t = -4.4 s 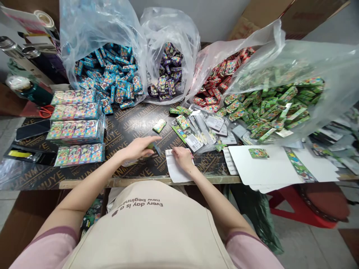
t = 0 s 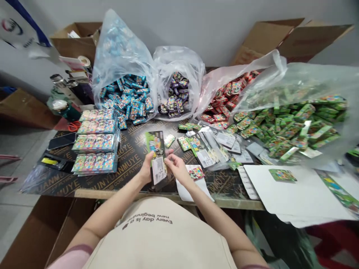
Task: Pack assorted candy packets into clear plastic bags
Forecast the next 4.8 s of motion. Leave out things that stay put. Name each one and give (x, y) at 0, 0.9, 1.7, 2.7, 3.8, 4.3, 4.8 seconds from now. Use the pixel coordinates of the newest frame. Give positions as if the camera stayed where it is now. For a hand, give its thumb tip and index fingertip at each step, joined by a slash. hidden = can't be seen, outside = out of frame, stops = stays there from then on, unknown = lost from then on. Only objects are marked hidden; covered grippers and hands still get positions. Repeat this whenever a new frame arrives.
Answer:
clear bag with green printed header and barcode: (156, 157) (162, 163) (154, 167) (162, 163) (154, 169) (153, 173) (155, 161)
left hand: (153, 150)/(169, 149) (158, 176)/(166, 159) (154, 160)/(157, 162) unknown
right hand: (165, 159)/(168, 163) (161, 163)/(170, 160) (158, 158)/(158, 154) (166, 147)/(171, 140) (165, 164)/(158, 162) (163, 163)/(154, 156) (157, 153)/(155, 149)

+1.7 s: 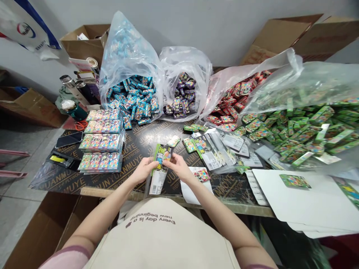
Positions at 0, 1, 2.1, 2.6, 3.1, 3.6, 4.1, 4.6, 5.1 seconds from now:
clear bag with green printed header and barcode: (160, 169) (168, 165) (160, 171) (158, 174) (161, 163) (163, 158) (165, 173) (164, 176) (165, 176)
right hand: (164, 160)/(164, 156) (172, 149)/(177, 141) (171, 167)/(164, 164) (170, 165)/(161, 158) (163, 155)/(161, 151) (167, 167)/(167, 160) (173, 151)/(169, 150) (170, 159)/(168, 156) (171, 160)/(170, 158)

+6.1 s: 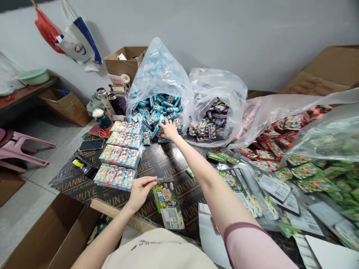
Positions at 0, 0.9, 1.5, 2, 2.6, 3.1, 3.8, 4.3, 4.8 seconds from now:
clear bag with green printed header and barcode: (168, 205) (174, 205) (167, 197) (171, 199) (160, 195) (159, 193) (167, 199) (161, 200) (160, 192)
blue candy packet: hidden (191, 176) (198, 200) (195, 205) hidden hidden hidden hidden hidden
purple candy packet: hidden hidden hidden hidden hidden (195, 154) (194, 164) (189, 161) (194, 186)
left hand: (156, 182)/(157, 179) (170, 217)/(176, 198) (177, 210)/(185, 184) (180, 213)/(186, 184) (171, 209)/(185, 197) (173, 207)/(182, 194) (182, 209)/(184, 185) (177, 212)/(187, 191) (174, 200)/(173, 173)
right hand: (161, 135)/(159, 125) (195, 184)/(185, 162) (196, 210)/(199, 187) (193, 221)/(195, 191) (195, 137)/(205, 122) (193, 159)/(190, 148) (185, 200)/(184, 198) (184, 160)/(197, 152) (190, 190)/(194, 168)

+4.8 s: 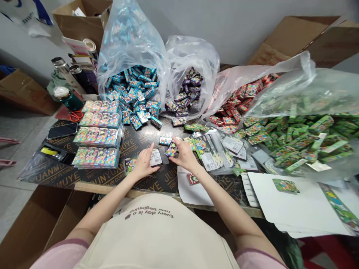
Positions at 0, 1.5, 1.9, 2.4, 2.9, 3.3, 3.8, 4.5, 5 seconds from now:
clear bag with green printed header and barcode: (144, 161) (145, 168) (144, 167) (140, 169) (140, 169) (140, 169) (149, 167) (144, 168) (145, 168)
red candy packet: hidden (221, 120) (179, 142) (163, 160) (170, 166) (167, 163) (169, 168) hidden hidden
red candy packet: hidden hidden (182, 145) (185, 137) stops
green candy packet: (178, 144) (178, 144) (178, 144) (178, 144) (178, 144) (178, 144) (178, 144) (177, 135) (179, 132)
left hand: (157, 166)/(154, 144) (158, 173)/(165, 164) (164, 171)/(166, 157) (163, 159)/(164, 162) (168, 165)/(171, 169) (165, 168)/(163, 160) (157, 177)/(160, 151) (155, 176)/(163, 164) (157, 173)/(162, 151)
right hand: (170, 155)/(172, 135) (217, 124)/(220, 117) (180, 147)/(179, 138) (165, 171)/(173, 153) (166, 180)/(179, 150) (169, 173)/(172, 153) (169, 177)/(170, 157) (181, 142)/(173, 129) (174, 141)/(174, 121)

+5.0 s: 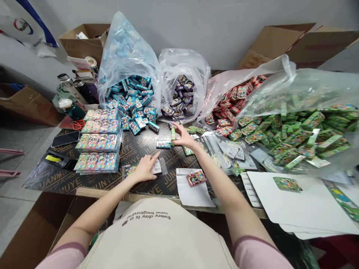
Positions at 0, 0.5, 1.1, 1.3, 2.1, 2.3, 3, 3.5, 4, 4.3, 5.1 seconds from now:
clear bag with green printed header and barcode: (143, 170) (150, 164) (153, 161) (159, 166) (158, 173) (158, 174) (162, 175) (163, 175) (161, 175) (159, 176) (155, 170)
green candy packet: (174, 134) (172, 153) (161, 146) (165, 149) hidden hidden hidden hidden hidden hidden hidden
left hand: (156, 176)/(160, 153) (164, 169)/(154, 142) (164, 164)/(148, 139) (158, 156)/(153, 147) (156, 152)/(154, 153) (158, 153)/(156, 151) (162, 159)/(165, 159) (163, 160)/(164, 161) (162, 159)/(159, 162) (160, 161)/(160, 161) (153, 165)/(157, 155)
right hand: (170, 143)/(169, 125) (171, 160)/(171, 139) (172, 158)/(168, 140) (173, 146)/(169, 142) (169, 152)/(167, 153) (167, 152)/(167, 153) (188, 160)/(186, 157) (192, 170)/(192, 172) (183, 159)/(187, 160) (161, 160)/(164, 159) (179, 168)/(179, 167)

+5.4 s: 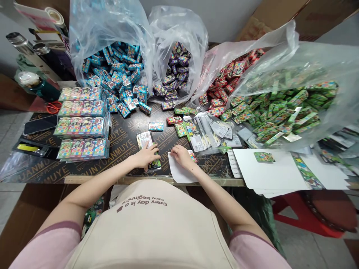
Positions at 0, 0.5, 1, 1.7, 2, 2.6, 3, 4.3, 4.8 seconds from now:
clear bag with green printed header and barcode: (149, 151) (134, 152) (155, 159) (154, 161) (155, 161) (155, 160) (154, 159) (153, 157) (89, 150)
red candy packet: (191, 156) (186, 165) (186, 165) (186, 165) (186, 165) (186, 165) (186, 165) (186, 165) (183, 164)
left hand: (147, 169)/(160, 158) (143, 169)/(151, 161) (154, 144)/(153, 139) (156, 147)/(156, 146) (155, 144)/(154, 146) (156, 144)/(154, 147) (155, 149)/(156, 150) (157, 154)/(153, 145) (95, 157)/(102, 150)
right hand: (173, 152)/(172, 155) (175, 147)/(176, 147) (164, 138)/(165, 133) (164, 144)/(167, 141) (164, 144)/(171, 137) (165, 143)/(172, 134) (164, 153)/(166, 145) (157, 141)/(159, 139) (175, 156)/(176, 156)

